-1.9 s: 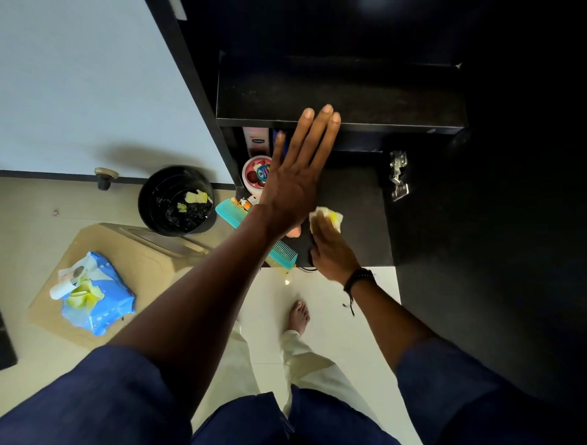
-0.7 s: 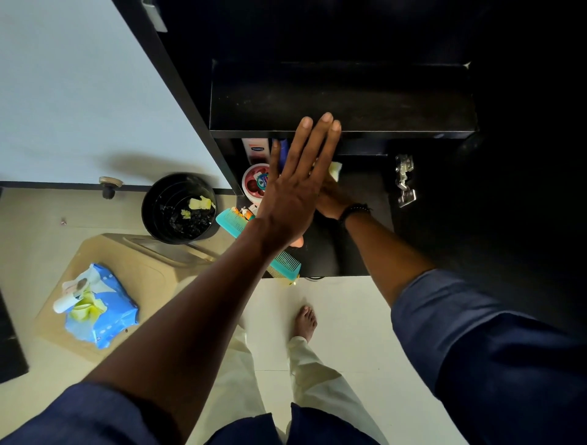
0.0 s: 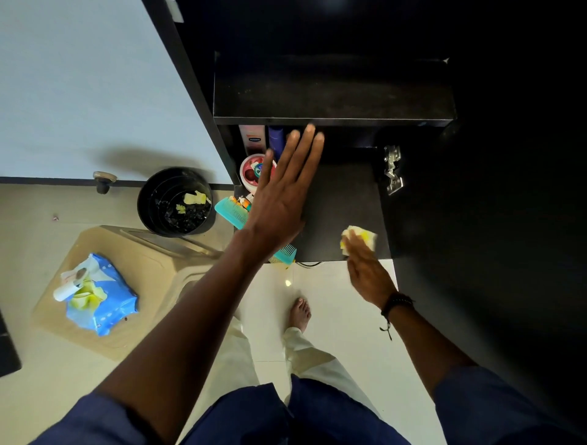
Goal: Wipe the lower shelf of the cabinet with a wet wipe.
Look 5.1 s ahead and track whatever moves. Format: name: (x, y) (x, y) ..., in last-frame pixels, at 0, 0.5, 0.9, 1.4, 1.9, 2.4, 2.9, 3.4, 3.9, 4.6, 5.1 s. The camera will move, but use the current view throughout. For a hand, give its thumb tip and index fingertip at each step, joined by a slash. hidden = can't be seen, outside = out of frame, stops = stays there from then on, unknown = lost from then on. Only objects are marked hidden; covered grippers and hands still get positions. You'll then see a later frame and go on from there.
yellow-white wet wipe: (360, 239) (323, 242) (341, 186) (330, 170) (345, 239) (312, 238) (365, 221) (345, 223) (333, 232) (310, 178) (301, 166)
left hand: (295, 204)/(313, 139) (271, 231)/(272, 179) (263, 227)/(265, 182) (258, 231)/(264, 186) (258, 235)/(262, 182) (268, 280)/(265, 232) (264, 290)/(261, 244) (264, 280)/(263, 238) (265, 284)/(264, 243) (265, 277)/(265, 235) (261, 269)/(260, 228)
right hand: (349, 260)/(347, 238) (326, 263)/(321, 238) (326, 200)/(330, 173) (325, 187)/(324, 162) (345, 257)/(342, 239) (305, 258)/(304, 242) (355, 239)/(355, 230) (338, 241)/(335, 228) (338, 253)/(331, 231) (307, 199)/(298, 176) (295, 188)/(288, 167)

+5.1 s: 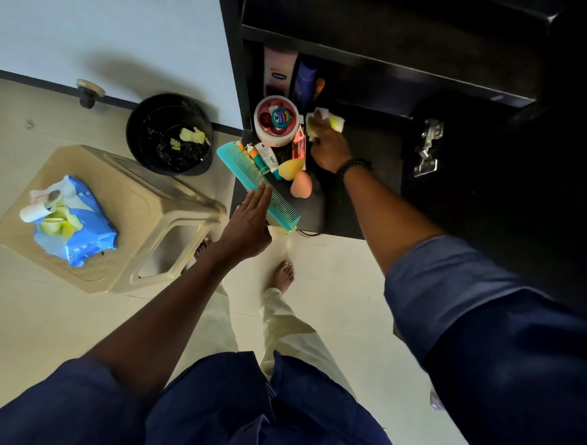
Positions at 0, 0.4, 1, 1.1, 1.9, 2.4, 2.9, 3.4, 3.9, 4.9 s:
yellow-white wet wipe: (325, 122) (387, 126) (391, 211) (362, 212) (300, 212) outside outside stops
pale pink lotion bottle: (279, 72) (279, 72) (279, 72) (279, 72) (279, 72) (279, 72) (279, 72) (285, 69) (321, 88) (380, 118)
blue bottle: (305, 83) (305, 83) (305, 83) (305, 83) (305, 83) (305, 83) (305, 83) (311, 86) (305, 86) (406, 128)
left hand: (260, 230)/(267, 185) (258, 227)/(266, 182) (268, 255)/(273, 212) (270, 259)/(275, 216) (257, 240)/(255, 191) (254, 196)/(247, 141) (258, 163)/(253, 102) (291, 98)/(296, 81) (282, 89)/(287, 71) (362, 142)/(370, 123)
right hand: (315, 146)/(311, 120) (371, 144)/(375, 124) (379, 222)/(378, 212) (360, 222)/(353, 214) (298, 218)/(301, 196) (322, 2)/outside (345, 60)/(346, 45) (317, 84)/(321, 98) (308, 74)/(314, 81) (426, 113)/(428, 113)

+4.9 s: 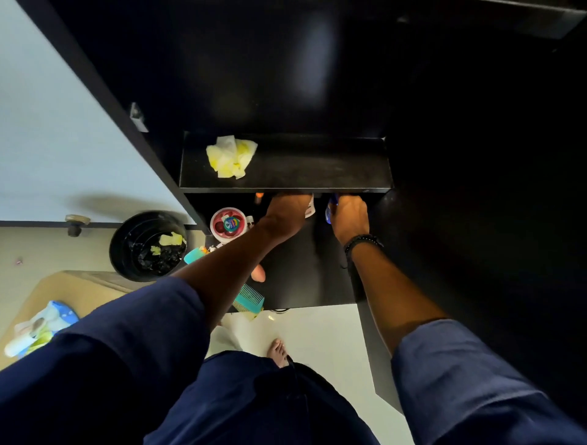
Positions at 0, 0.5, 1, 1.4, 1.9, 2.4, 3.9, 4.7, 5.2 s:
pale pink lotion bottle: (310, 207) (331, 200) (325, 201) stops
blue bottle: (330, 211) (337, 203) (338, 204) (341, 201) stops
round white tub with red lid: (228, 225) (228, 225) (228, 225) (228, 225) (235, 226) (242, 227) (329, 222) (326, 218) (324, 218)
small orange-capped bottle: (259, 196) (259, 196) (259, 196) (259, 196) (259, 196) (263, 203) hidden (347, 215) (345, 218)
left hand: (296, 230)/(299, 216) (329, 196)/(324, 192) (316, 203)/(322, 187) (305, 214)/(309, 194) (251, 229)/(260, 193) (228, 238)/(248, 202) (325, 238)/(330, 201) (310, 249)/(313, 215) (268, 274)/(260, 233)
right hand: (336, 202)/(339, 200) (350, 199)/(347, 193) (351, 200)/(347, 195) (338, 209)/(342, 202) (279, 214)/(285, 194) (262, 202)/(262, 198) (343, 223)/(339, 214) (340, 236)/(337, 222) (275, 267)/(276, 245)

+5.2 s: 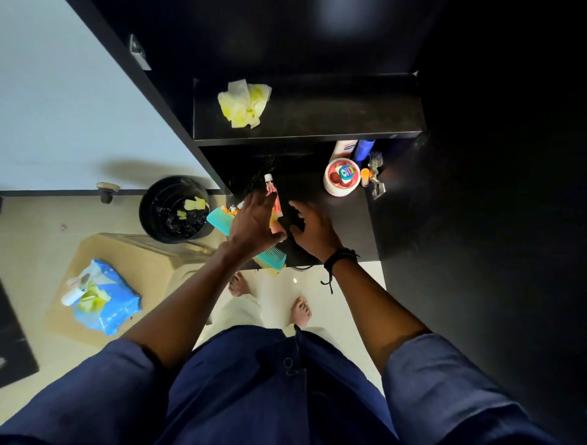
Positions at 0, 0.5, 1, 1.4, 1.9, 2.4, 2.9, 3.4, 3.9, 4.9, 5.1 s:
yellow makeup sponge: (276, 226) (270, 220) (285, 220) (331, 211) (357, 189) (352, 197) (353, 196) (346, 202) stops
pink makeup sponge: hidden (275, 230) (289, 232) (328, 229) (355, 205) (359, 206) (359, 189) stops
red toothpaste tube: (273, 195) (273, 195) (273, 195) (273, 195) (273, 195) (273, 195) (273, 195) (273, 195) (273, 195) (329, 229) (357, 240)
left hand: (284, 234)/(274, 192) (271, 232)/(273, 216) (291, 232)/(292, 213) (324, 216)/(329, 208) (348, 193)/(343, 184) (353, 195)/(344, 178) (355, 195)/(346, 178) (339, 206)/(332, 196) (271, 224)/(266, 204) (283, 247)/(277, 230) (296, 253)/(290, 233)
right hand: (291, 226)/(291, 205) (268, 237)/(270, 215) (282, 239)/(284, 214) (326, 237)/(337, 210) (364, 202)/(371, 191) (367, 203)/(364, 205) (366, 194)/(368, 183) (359, 195)/(366, 181) (283, 210)/(291, 202) (324, 244)/(327, 247) (346, 251)/(351, 255)

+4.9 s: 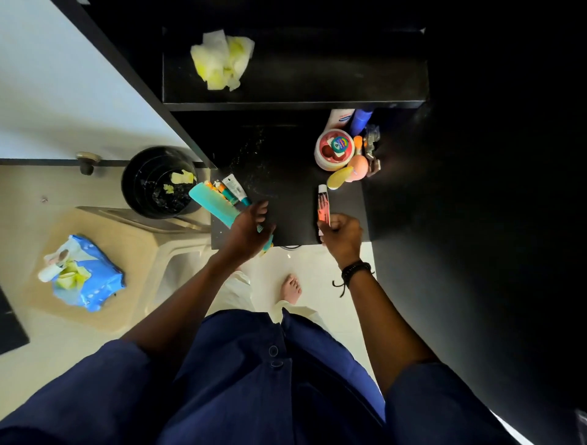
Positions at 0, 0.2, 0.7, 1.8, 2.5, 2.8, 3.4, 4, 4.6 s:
red toothpaste tube: (324, 208) (352, 221) (358, 203) stops
small white and green tubes: (232, 190) (232, 190) (232, 190) (234, 187) (306, 195) (360, 198) (352, 193) (352, 199) (352, 199)
teal and orange combs: (228, 214) (228, 214) (236, 219) (225, 214) (230, 220) (234, 222) (235, 223) (239, 223) (272, 219)
left hand: (275, 226)/(269, 207) (288, 232)/(282, 211) (273, 243)/(268, 222) (227, 224)/(214, 211) (247, 243)/(237, 229) (258, 248)/(248, 230) (260, 252)/(252, 232) (220, 223)/(195, 202) (241, 202)/(238, 190)
right hand: (318, 224)/(321, 227) (341, 231)/(346, 236) (325, 229)/(332, 222) (230, 193)/(241, 186) (294, 200)/(301, 203) (351, 204)/(367, 206) (355, 205)/(364, 195) (281, 231)/(289, 228) (304, 230)/(310, 229)

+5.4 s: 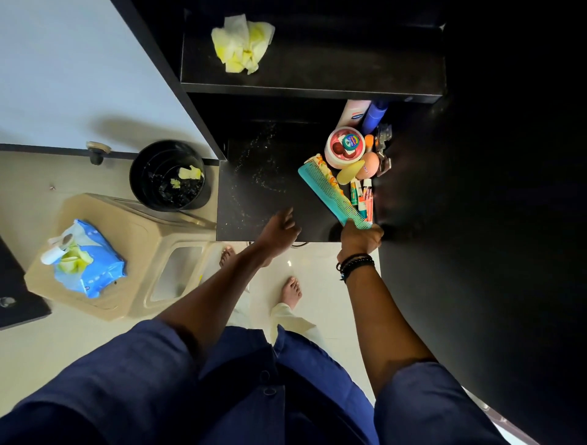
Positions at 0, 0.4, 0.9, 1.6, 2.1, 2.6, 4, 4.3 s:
yellow-white wet wipe: (242, 44) (242, 44) (245, 47) (272, 172) (266, 163) (243, 149) (298, 193) (238, 221)
teal and orange combs: (334, 193) (326, 193) (308, 186) stops
left hand: (299, 228)/(292, 206) (288, 225)/(281, 201) (244, 200)/(233, 181) (229, 217)/(232, 209) (221, 199)/(223, 181) (206, 187)/(195, 167) (206, 251)/(208, 233) (204, 251)/(201, 231)
right hand: (347, 221)/(367, 225) (335, 205)/(353, 203) (242, 63)/(261, 47) (270, 179)/(272, 178) (251, 183)/(255, 165) (230, 179)/(233, 154) (268, 211)/(280, 190) (229, 250)/(221, 233)

